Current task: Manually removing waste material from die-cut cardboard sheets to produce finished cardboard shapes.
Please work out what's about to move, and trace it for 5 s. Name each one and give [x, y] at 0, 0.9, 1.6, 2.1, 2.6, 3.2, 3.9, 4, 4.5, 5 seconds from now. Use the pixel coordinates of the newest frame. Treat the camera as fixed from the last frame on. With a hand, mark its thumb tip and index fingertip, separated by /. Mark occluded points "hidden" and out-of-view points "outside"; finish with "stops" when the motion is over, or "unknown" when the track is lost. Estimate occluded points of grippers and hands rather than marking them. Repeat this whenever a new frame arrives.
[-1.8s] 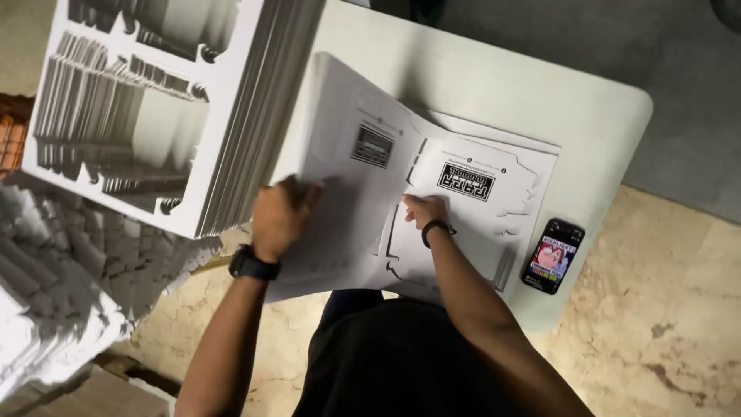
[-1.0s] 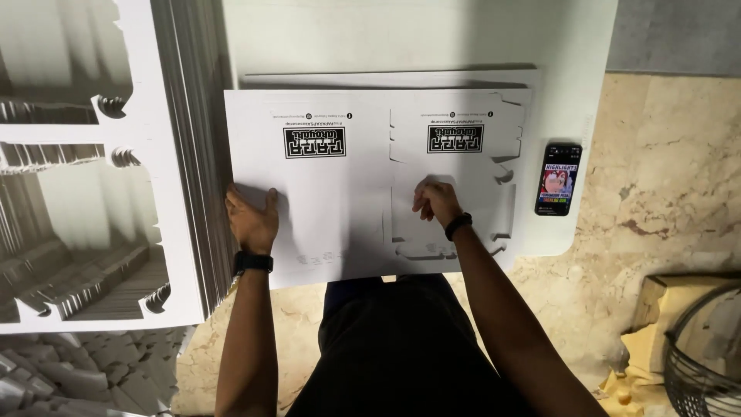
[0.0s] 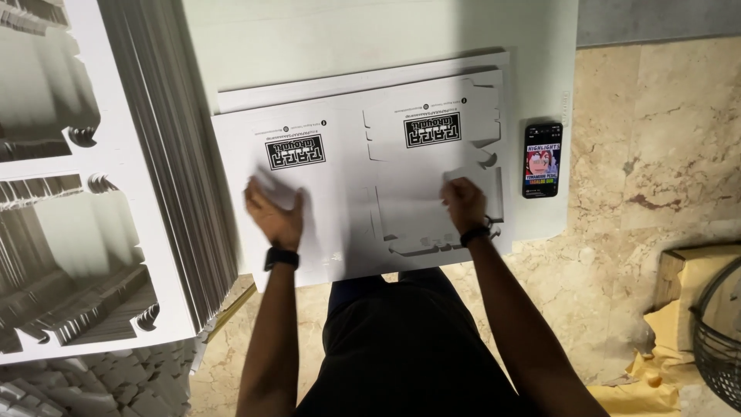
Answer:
stack of white die-cut cardboard sheets: [366, 183] [366, 183] [377, 179] [369, 184] [357, 183] [367, 191] [383, 187] [381, 188] [385, 179] [380, 184]
left hand: [301, 191]/[252, 176] [324, 169]/[292, 149] [350, 120]/[288, 109] [349, 118]/[281, 107] [342, 132]/[282, 114] [343, 140]/[291, 122] [260, 120]/[201, 94] [260, 133]/[224, 128] [251, 157]/[230, 149] [246, 169]/[232, 166]
right hand: [445, 185]/[444, 191] [468, 187]/[476, 175] [359, 101]/[368, 91] [349, 105]/[353, 110] [342, 116]/[350, 115] [350, 132]/[352, 138] [369, 130]/[377, 121] [370, 127]/[377, 119] [307, 150]/[310, 149] [244, 158]/[267, 180]

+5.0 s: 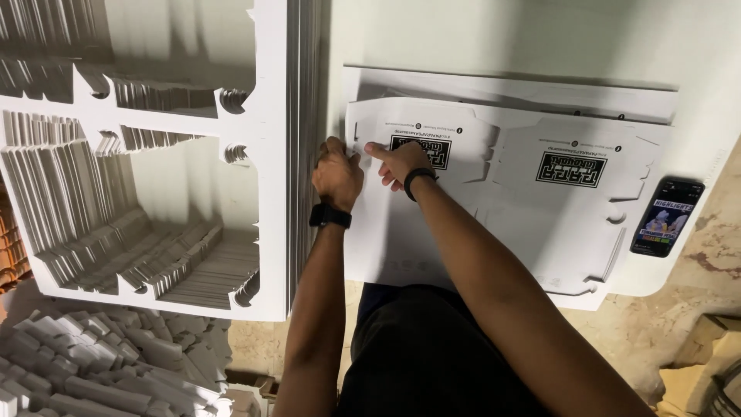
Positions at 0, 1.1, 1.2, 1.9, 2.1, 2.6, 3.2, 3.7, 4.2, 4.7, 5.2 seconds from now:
stack of white die-cut cardboard sheets: [486, 203] [488, 211] [488, 209] [487, 209] [488, 209] [490, 208] [491, 205] [495, 212] [487, 205] [492, 215] [492, 217]
left hand: [357, 156]/[343, 150] [359, 223]/[343, 209] [360, 224]/[342, 208] [352, 225]/[337, 209] [363, 225]/[341, 214] [359, 223]/[341, 203] [378, 273]/[368, 280] [395, 264]/[390, 274] [389, 268]/[393, 274] [393, 263]/[379, 272] [395, 271]/[364, 282]
right hand: [366, 149]/[379, 175] [369, 241]/[381, 252] [368, 236]/[383, 247] [356, 233]/[375, 241] [361, 230]/[375, 238] [376, 230]/[376, 239] [412, 246]/[414, 234] [403, 276]/[402, 218] [397, 281]/[397, 215] stops

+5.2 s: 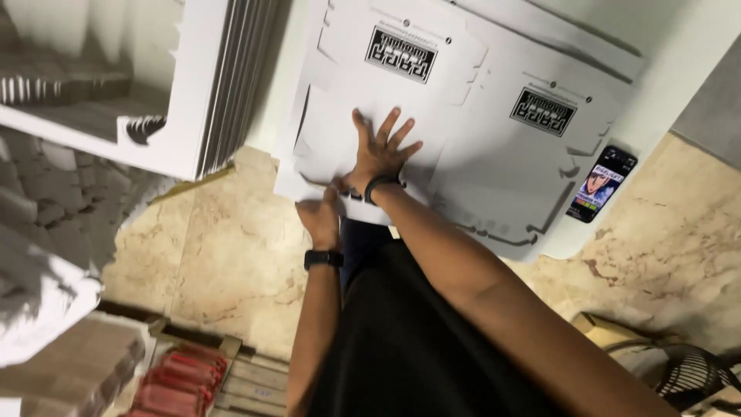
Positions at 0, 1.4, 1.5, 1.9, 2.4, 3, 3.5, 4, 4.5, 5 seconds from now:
stack of white die-cut cardboard sheets: [457, 133] [449, 135] [446, 136] [434, 136] [445, 129] [457, 137] [451, 134] [460, 131] [468, 140] [464, 132]
bunch of white printed box blanks: [382, 104] [378, 105] [378, 106] [367, 107] [378, 101] [400, 112] [408, 110] [400, 107] stops
left hand: [342, 167]/[302, 183] [306, 165]/[283, 162] [308, 163]/[283, 155] [319, 174]/[296, 184] [376, 196]/[371, 159] [414, 209]/[452, 142] [417, 208]/[454, 143] [400, 191]/[450, 141] [406, 207]/[447, 141] [407, 201]/[454, 144]
right hand: [337, 185]/[359, 114] [305, 173]/[331, 107] [304, 177]/[328, 108] [315, 156]/[323, 115] [415, 211]/[414, 212] [418, 220]/[400, 214] [404, 215]/[386, 210] [435, 201]/[419, 213] [447, 210]/[432, 219] [506, 262]/[498, 265]

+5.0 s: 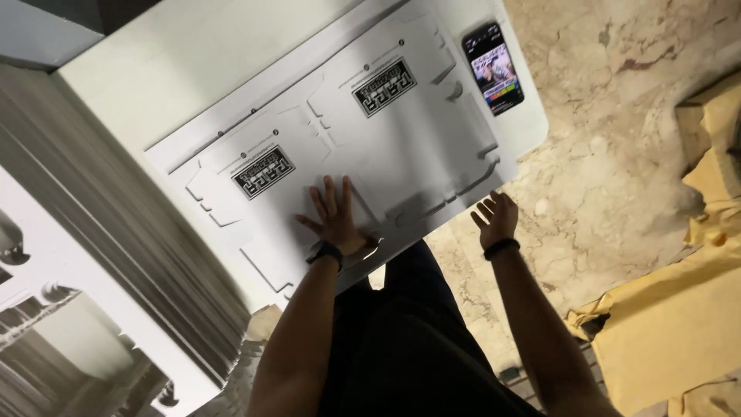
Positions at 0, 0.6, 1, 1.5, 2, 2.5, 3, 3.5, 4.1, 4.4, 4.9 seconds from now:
stack of white die-cut cardboard sheets: [342, 162] [348, 154] [352, 154] [355, 160] [355, 165] [353, 171] [333, 188] [348, 169] [343, 177] [358, 169] [348, 167]
left hand: [363, 242]/[345, 177] [381, 237]/[347, 176] [380, 237]/[349, 175] [363, 227]/[349, 174] [340, 166]/[270, 155] [340, 165]/[269, 154] [284, 153]/[260, 159] [349, 183]/[283, 154] [353, 182]/[280, 156] [258, 233]/[225, 237] [238, 245]/[234, 241]
right hand: [492, 191]/[494, 197] [498, 171]/[486, 171] [561, 131]/[502, 139] [487, 49]/[465, 79] [463, 82]/[471, 73] [401, 160]/[424, 165] [437, 250]/[408, 223] [429, 126]/[475, 120] [476, 124]/[492, 112] [477, 90]/[502, 95] [453, 95]/[457, 71]

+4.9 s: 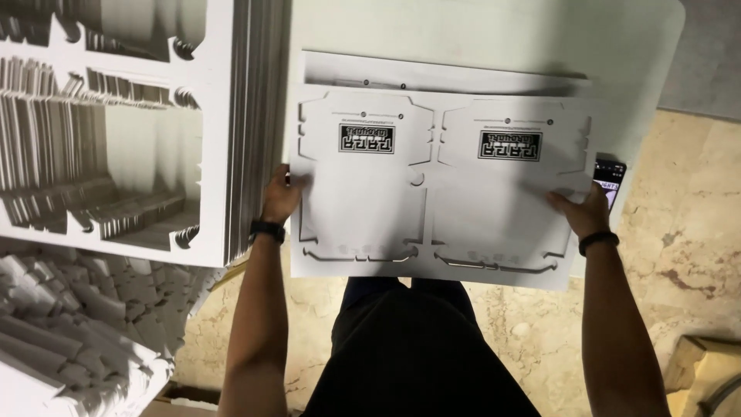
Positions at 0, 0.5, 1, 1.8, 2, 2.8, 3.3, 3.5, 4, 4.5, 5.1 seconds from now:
stack of white die-cut cardboard sheets: [431, 185] [420, 187] [416, 193] [412, 189] [410, 188] [415, 188] [411, 185] [407, 186] [408, 204] [479, 218] [471, 216]
bunch of white printed box blanks: [364, 180] [357, 193] [353, 192] [352, 191] [351, 190] [353, 190] [353, 188] [353, 188] [357, 194] [348, 206] outside
left hand: [306, 175]/[302, 170] [298, 201]/[288, 202] [293, 203]/[289, 196] [295, 204]/[291, 202] [303, 202]/[290, 199] [312, 207]/[295, 199] [296, 213]/[286, 203] [298, 205]/[286, 197] [314, 261]/[299, 268] [329, 263]/[337, 272] outside
right hand: [548, 197]/[563, 183] [535, 168]/[553, 154] [298, 197]/[315, 210] [294, 194]/[306, 210] [292, 192]/[306, 207] [319, 219]/[322, 222] [324, 222]/[322, 217] [342, 306]/[332, 284] [400, 292]/[400, 269] [519, 242]/[505, 240] [495, 246]/[484, 237]

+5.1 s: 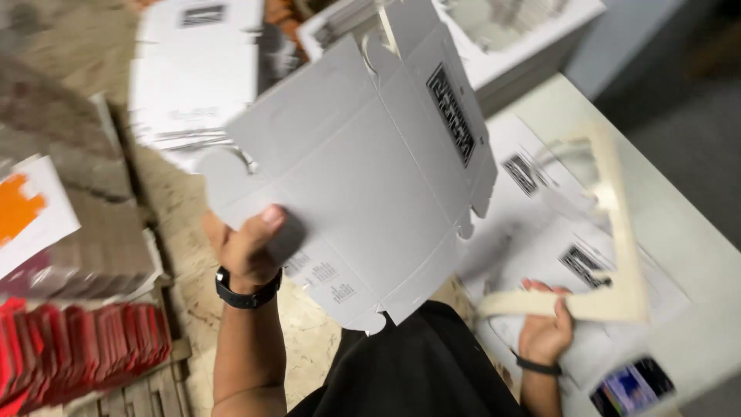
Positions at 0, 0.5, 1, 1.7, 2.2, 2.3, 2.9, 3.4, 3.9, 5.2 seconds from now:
stack of white die-cut cardboard sheets: [562, 266] hidden hidden [516, 245] [522, 250] [522, 251] [514, 229] [517, 227] [522, 227] [512, 233]
bunch of white printed box blanks: [365, 174] outside [206, 57] hidden hidden hidden hidden hidden hidden hidden
left hand: [272, 211]/[248, 215] [43, 64]/[42, 50] [143, 108]/[154, 142] [393, 250]/[383, 250] [512, 261]/[498, 245] [524, 260]/[496, 245] [505, 239]/[492, 239] [504, 235]/[488, 240] [506, 239]/[493, 240] [491, 248]/[481, 245]

